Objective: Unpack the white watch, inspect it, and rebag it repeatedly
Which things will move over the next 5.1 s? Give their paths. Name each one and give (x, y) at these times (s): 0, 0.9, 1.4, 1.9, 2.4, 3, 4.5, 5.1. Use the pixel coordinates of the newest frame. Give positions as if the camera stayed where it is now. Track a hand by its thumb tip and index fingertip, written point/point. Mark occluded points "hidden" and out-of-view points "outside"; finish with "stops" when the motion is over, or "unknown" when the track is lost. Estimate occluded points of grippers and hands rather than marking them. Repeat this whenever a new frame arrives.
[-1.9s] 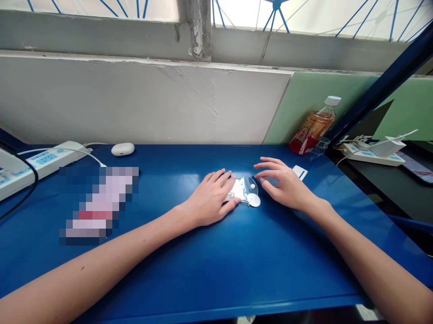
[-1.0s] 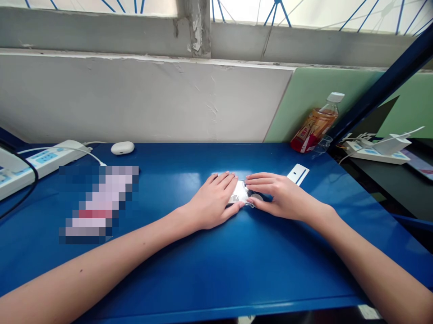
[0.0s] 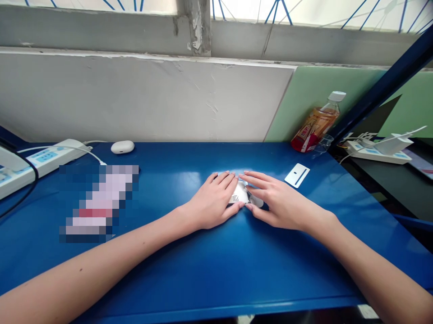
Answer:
clear plastic bag with white label: (239, 193) (240, 193) (238, 190) (238, 188) (237, 190) (235, 190) (233, 191) (231, 187)
left hand: (244, 204)/(240, 181) (245, 204)/(241, 181) (239, 202)/(234, 173) (232, 202)/(230, 176) (232, 207)/(227, 176) (227, 207)/(222, 176) (224, 208)/(221, 179) (225, 200)/(225, 172)
right hand: (248, 206)/(241, 195) (249, 193)/(240, 190) (253, 203)/(246, 181) (254, 205)/(248, 176) (255, 210)/(250, 178) (254, 209)/(249, 177) (255, 191)/(246, 177) (254, 190)/(244, 182)

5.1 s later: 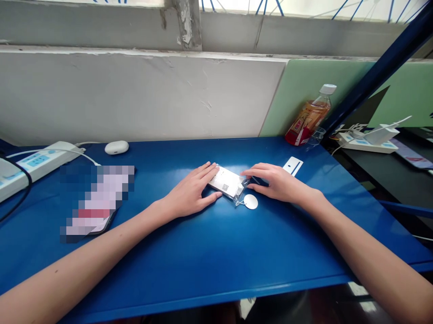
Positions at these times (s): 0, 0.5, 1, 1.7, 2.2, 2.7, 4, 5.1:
white wristwatch: hidden hidden (238, 182) (235, 187) (230, 186) stops
clear plastic bag with white label: (227, 183) (235, 179) (239, 192) (236, 197) (233, 194) stops
left hand: (221, 195)/(221, 168) (220, 190)/(221, 174) (219, 190)/(219, 164) (226, 214)/(222, 189) (227, 219)/(225, 174) stops
right hand: (249, 185)/(239, 177) (255, 172)/(247, 170) (248, 170)/(245, 174) (244, 181)/(240, 172) (242, 201)/(235, 174) (245, 213)/(237, 172) (246, 213)/(236, 174) (245, 212)/(238, 171)

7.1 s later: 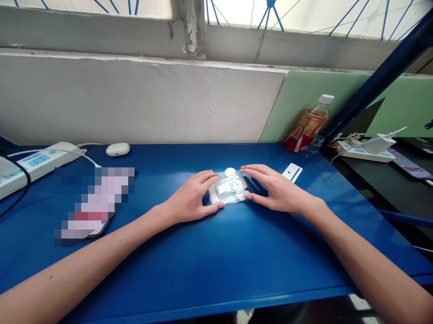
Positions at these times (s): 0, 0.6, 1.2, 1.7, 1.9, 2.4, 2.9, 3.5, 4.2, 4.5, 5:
clear plastic bag with white label: (229, 190) (232, 192) (232, 193) (233, 195) (232, 195) (233, 195) (233, 196) (233, 196) (233, 195) (235, 191) (236, 194)
left hand: (224, 206)/(223, 179) (226, 212)/(223, 180) (227, 212)/(222, 180) (227, 215)/(219, 181) (225, 213)/(220, 182) (225, 212)/(219, 182) (225, 214)/(218, 185) (225, 215)/(220, 184) (224, 215)/(228, 185) (222, 200)/(226, 187) (221, 203)/(224, 173)
right hand: (247, 197)/(239, 173) (249, 205)/(243, 181) (249, 208)/(245, 183) (250, 208)/(246, 184) (250, 208)/(245, 182) (251, 207)/(246, 183) (250, 208)/(244, 185) (252, 210)/(245, 181) (253, 206)/(245, 182) (254, 202)/(243, 187) (251, 186)/(250, 179)

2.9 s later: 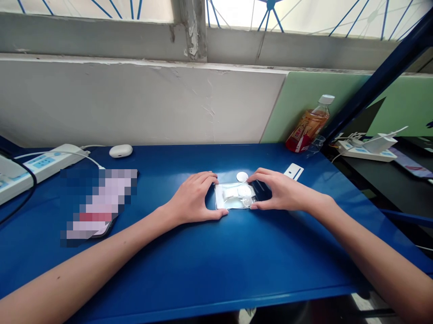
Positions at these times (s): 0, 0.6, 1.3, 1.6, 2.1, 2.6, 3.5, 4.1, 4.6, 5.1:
left hand: (227, 214)/(220, 186) (227, 215)/(223, 185) (227, 216)/(231, 185) (224, 201)/(228, 187) (223, 203)/(226, 173) (225, 212)/(230, 181) (227, 216)/(222, 183) (228, 218)/(228, 185) stops
right hand: (252, 209)/(246, 185) (254, 211)/(247, 182) (256, 206)/(247, 183) (256, 203)/(245, 188) (253, 187)/(251, 180) (252, 204)/(246, 183) (253, 212)/(247, 184) (247, 217)/(241, 188) (246, 210)/(242, 187) (252, 197)/(242, 189)

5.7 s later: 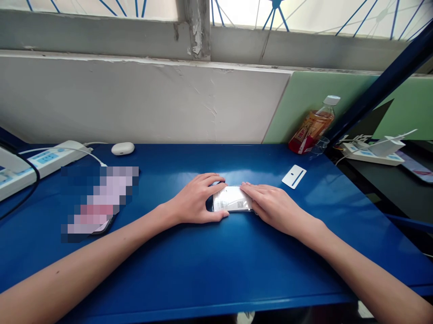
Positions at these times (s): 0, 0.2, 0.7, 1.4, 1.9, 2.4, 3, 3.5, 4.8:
white wristwatch: hidden hidden hidden hidden hidden hidden (254, 193) (258, 194) (265, 175)
right hand: (250, 199)/(240, 194) (251, 199)/(239, 194) (258, 196)/(246, 190) (251, 205)/(244, 191) (249, 200)/(243, 195) (248, 200)/(242, 193) (262, 199)/(255, 188) (255, 204)/(250, 193) (272, 175)/(262, 173)

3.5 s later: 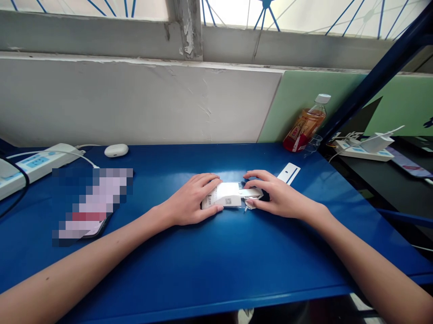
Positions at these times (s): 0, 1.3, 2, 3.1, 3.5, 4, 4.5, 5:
white wristwatch: (252, 193) (259, 174) (277, 168) (270, 160) (239, 157) (248, 162) (239, 167) (240, 167)
left hand: (223, 208)/(226, 184) (220, 210)/(224, 185) (223, 215)/(226, 187) (224, 216)/(226, 188) (226, 212)/(232, 183) (259, 197)/(259, 204) (249, 190)/(261, 201) (246, 190)/(258, 206)
right hand: (250, 202)/(245, 192) (266, 173)/(256, 172) (268, 164)/(263, 163) (270, 144)/(248, 141) (242, 140)/(217, 140) (254, 141)/(228, 138) (241, 146)/(212, 157) (246, 150)/(220, 160)

